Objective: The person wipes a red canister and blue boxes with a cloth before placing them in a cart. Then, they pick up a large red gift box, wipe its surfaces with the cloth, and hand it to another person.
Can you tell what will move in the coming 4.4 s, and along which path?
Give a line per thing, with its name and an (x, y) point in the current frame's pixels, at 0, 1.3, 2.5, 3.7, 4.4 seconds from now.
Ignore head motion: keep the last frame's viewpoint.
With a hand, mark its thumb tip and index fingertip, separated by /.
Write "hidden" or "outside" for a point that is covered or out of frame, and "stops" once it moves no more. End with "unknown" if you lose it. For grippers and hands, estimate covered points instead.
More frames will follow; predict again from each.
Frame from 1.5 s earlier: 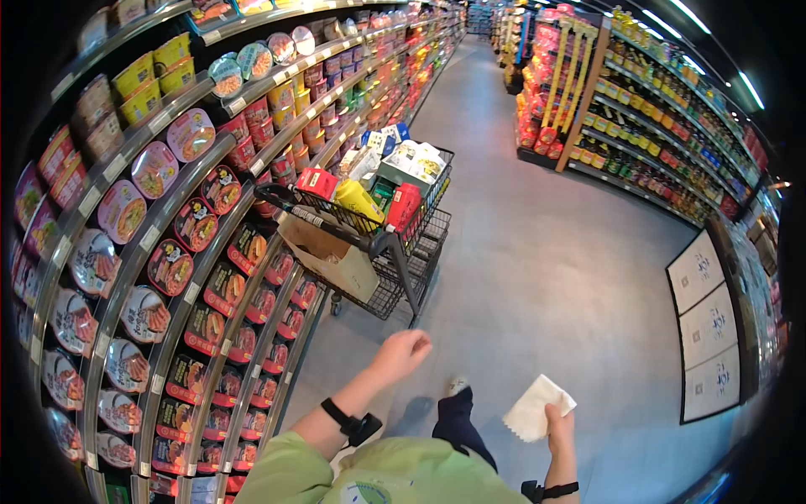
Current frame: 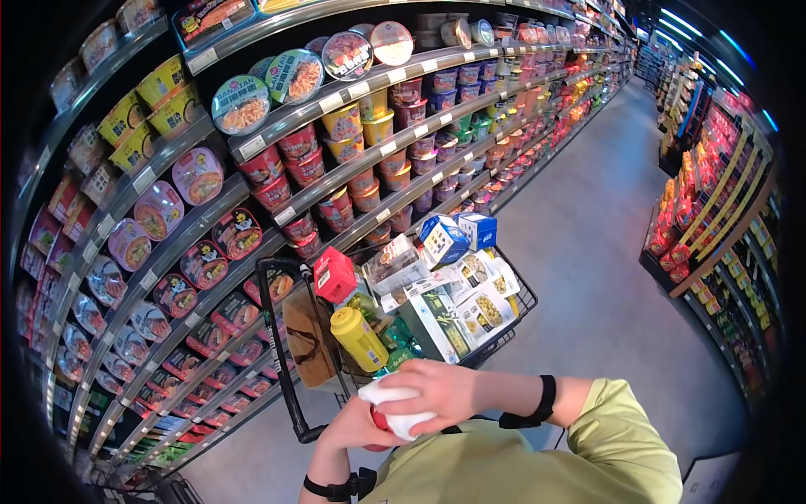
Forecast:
white cloth: (398, 406) (446, 398) outside outside outside
red canister: (380, 422) (364, 367) outside outside outside
left hand: (405, 438)/(404, 393) (358, 401)/(344, 371) outside unknown
right hand: (416, 427)/(386, 408) (447, 369)/(419, 354) outside outside outside

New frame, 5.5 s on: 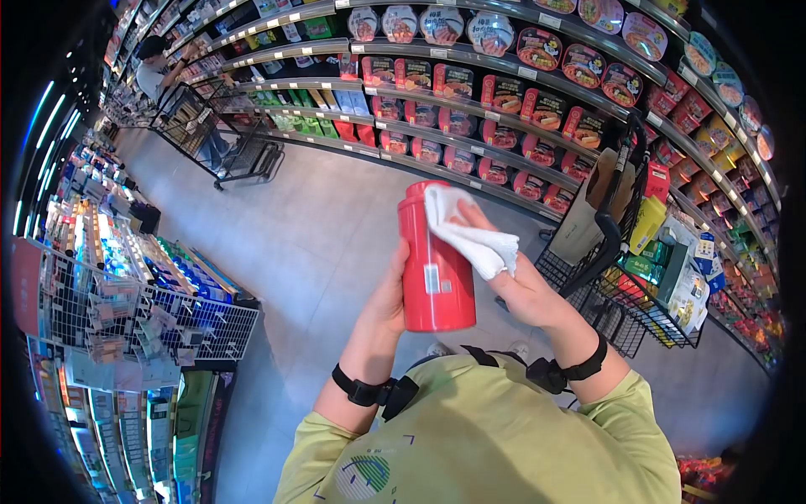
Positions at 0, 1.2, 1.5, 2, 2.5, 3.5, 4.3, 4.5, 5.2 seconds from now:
white cloth: (471, 236) (544, 262) (599, 261) (687, 248) (667, 244) (673, 301) (613, 291) (602, 292) (540, 256)
red canister: (436, 260) (414, 250) (552, 262) (636, 250) (654, 235) (536, 151) stops
black loaded shopping cart: (639, 258) (639, 258) (639, 258) (639, 258) (639, 258) (611, 235) (549, 212) (534, 214) (463, 190)
left hand: (396, 237)/(438, 234) (378, 226)/(408, 224) (565, 250)/(547, 231) (668, 242)/(663, 206) (662, 234)/(663, 219) (597, 221)/(602, 203) (480, 191)/(489, 173) (456, 200)/(464, 180) (353, 213)/(357, 190)
right hand: (493, 265)/(467, 220) (562, 256)/(549, 248) (573, 275)/(580, 241) (684, 240)/(671, 229) (657, 243)/(671, 243) (662, 305)/(674, 287) (597, 302)/(611, 272) (584, 305)/(597, 273) (527, 281)/(528, 243)

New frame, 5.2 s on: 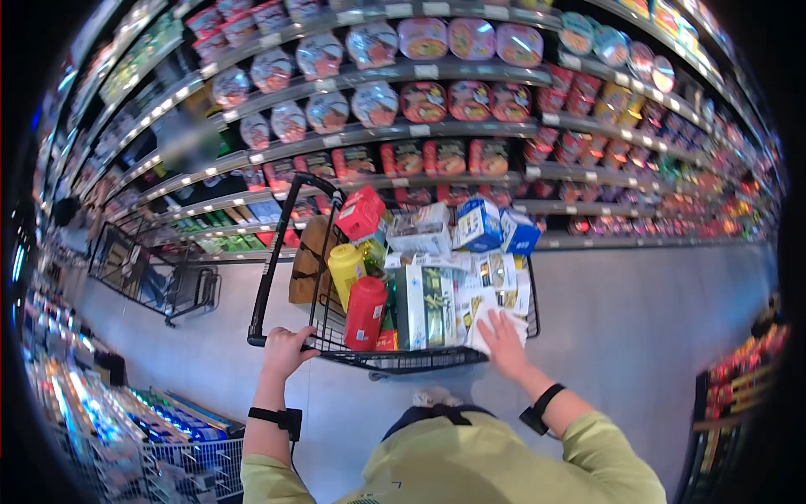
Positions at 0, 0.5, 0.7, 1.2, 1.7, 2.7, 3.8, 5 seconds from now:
white cloth: (496, 328) (435, 329) (401, 327) (298, 299) (240, 259) (191, 245) (194, 231) (177, 197)
black loaded shopping cart: (405, 290) (340, 302) (315, 301) (257, 280) (221, 243) (186, 234) (179, 231) (179, 231)
blue and white box: (519, 233) (519, 233) (519, 233) (519, 233) (519, 233) (519, 233) (519, 233) (171, 201)
left hand: (316, 355)/(312, 335) (313, 380)/(288, 348) (288, 374)/(262, 343) (226, 336)/(206, 304) (192, 290)/(181, 263) (160, 268)/(154, 251) (160, 212)/(165, 203) (175, 210)/(172, 184)
right hand: (493, 352)/(482, 323) (438, 358)/(421, 326) (405, 353)/(385, 321) (306, 324)/(287, 292) (242, 280)/(234, 255) (193, 252)/(188, 241) (190, 231)/(199, 230) (174, 211)/(174, 195)

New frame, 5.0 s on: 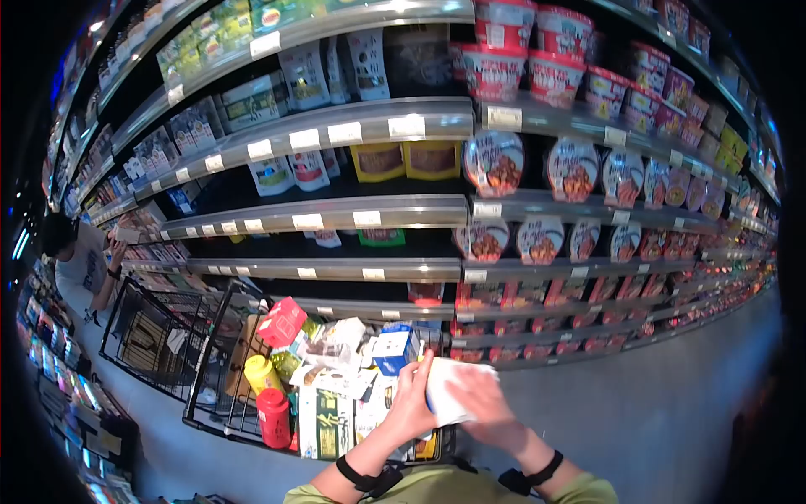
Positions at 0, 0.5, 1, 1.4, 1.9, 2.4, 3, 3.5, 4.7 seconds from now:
white cloth: (458, 388) (454, 379) (510, 360) (489, 376) (481, 357) (444, 384) (483, 362) (464, 381) (466, 371)
blue and white box: (433, 393) (427, 400) (456, 364) (439, 367) (440, 390) (417, 390) (431, 372) (423, 359) (432, 385)
left hand: (449, 412)/(428, 355) (435, 427)/(396, 364) (448, 402)/(415, 360) (422, 372)/(411, 346) (429, 390)/(426, 359) (436, 407)/(428, 363) (415, 376)/(409, 366) (386, 351)/(423, 370) (402, 369)/(423, 376)
right hand: (459, 419)/(451, 385) (457, 401)/(453, 373) (490, 376)/(487, 357) (488, 386)/(480, 352) (485, 365)/(464, 367) (445, 412)/(433, 376) (475, 381)/(480, 348) (463, 409)/(450, 385) (465, 377)/(448, 364)

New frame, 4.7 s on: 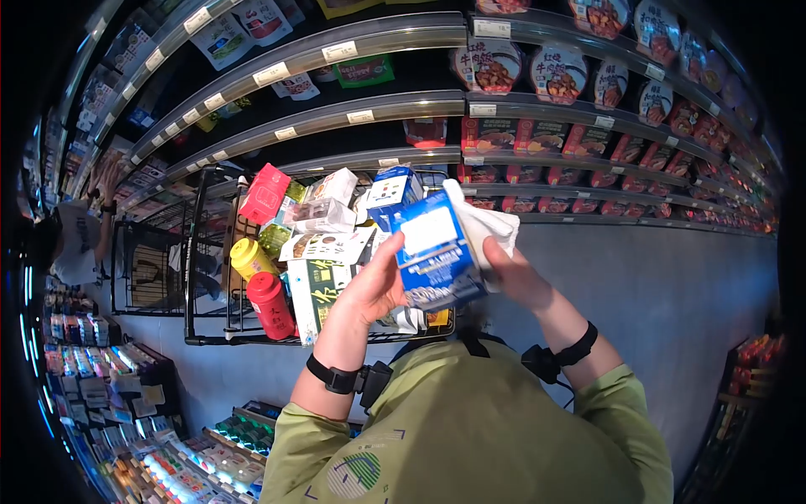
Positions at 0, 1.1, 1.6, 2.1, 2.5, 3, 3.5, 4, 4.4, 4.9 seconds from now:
white cloth: (485, 229) (485, 245) (482, 249) (482, 248) (481, 241) (482, 240) (463, 248) (460, 249) (457, 244) (454, 210)
blue and white box: (436, 252) (436, 261) (433, 264) (437, 260) (435, 252) (436, 250) (417, 245) (414, 246) (410, 248) (388, 251)
left hand: (396, 229)/(427, 238) (406, 254)/(409, 234) (402, 254)/(407, 235) (415, 266)/(407, 236) (418, 263)/(400, 226) (418, 260)/(402, 223) (402, 251)/(387, 241) (398, 252)/(383, 239) (394, 255)/(379, 234) (368, 265)/(352, 226)
right hand: (484, 238)/(460, 220) (473, 254)/(460, 239) (458, 275)/(452, 244) (459, 268)/(454, 244) (459, 265)/(455, 240) (459, 263)/(455, 239) (451, 262)/(446, 246) (447, 264)/(442, 250) (445, 256)/(437, 244) (446, 232)/(443, 208)

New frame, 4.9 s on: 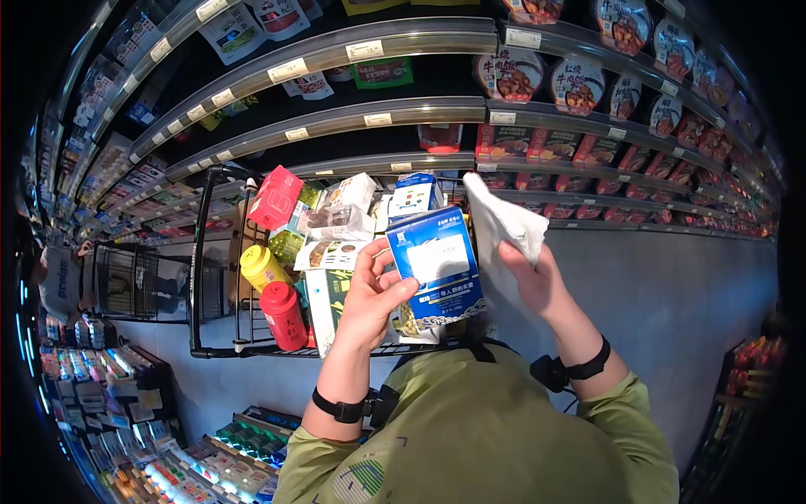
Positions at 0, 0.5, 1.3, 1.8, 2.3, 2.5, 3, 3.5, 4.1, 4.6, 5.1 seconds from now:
white cloth: (505, 227) (549, 256) (573, 258) (569, 253) (566, 249) (573, 252) (573, 232) (581, 221) (584, 220) (563, 234) (579, 242)
blue and white box: (436, 268) (473, 256) (506, 255) (505, 259) (498, 248) (514, 244) (503, 233) (491, 221) (511, 218) (517, 232) (516, 209)
left hand: (418, 284)/(393, 241) (447, 278)/(417, 216) (484, 271)/(455, 213) (482, 271)/(456, 216) (479, 282)/(452, 210) (471, 303)/(474, 213) (495, 290)/(456, 205) (483, 269)/(450, 207) (438, 229)/(508, 225) (466, 221)/(531, 245) (526, 266)/(466, 206)
right hand: (499, 250)/(491, 224) (513, 302)/(500, 245) (540, 301)/(523, 252) unknown

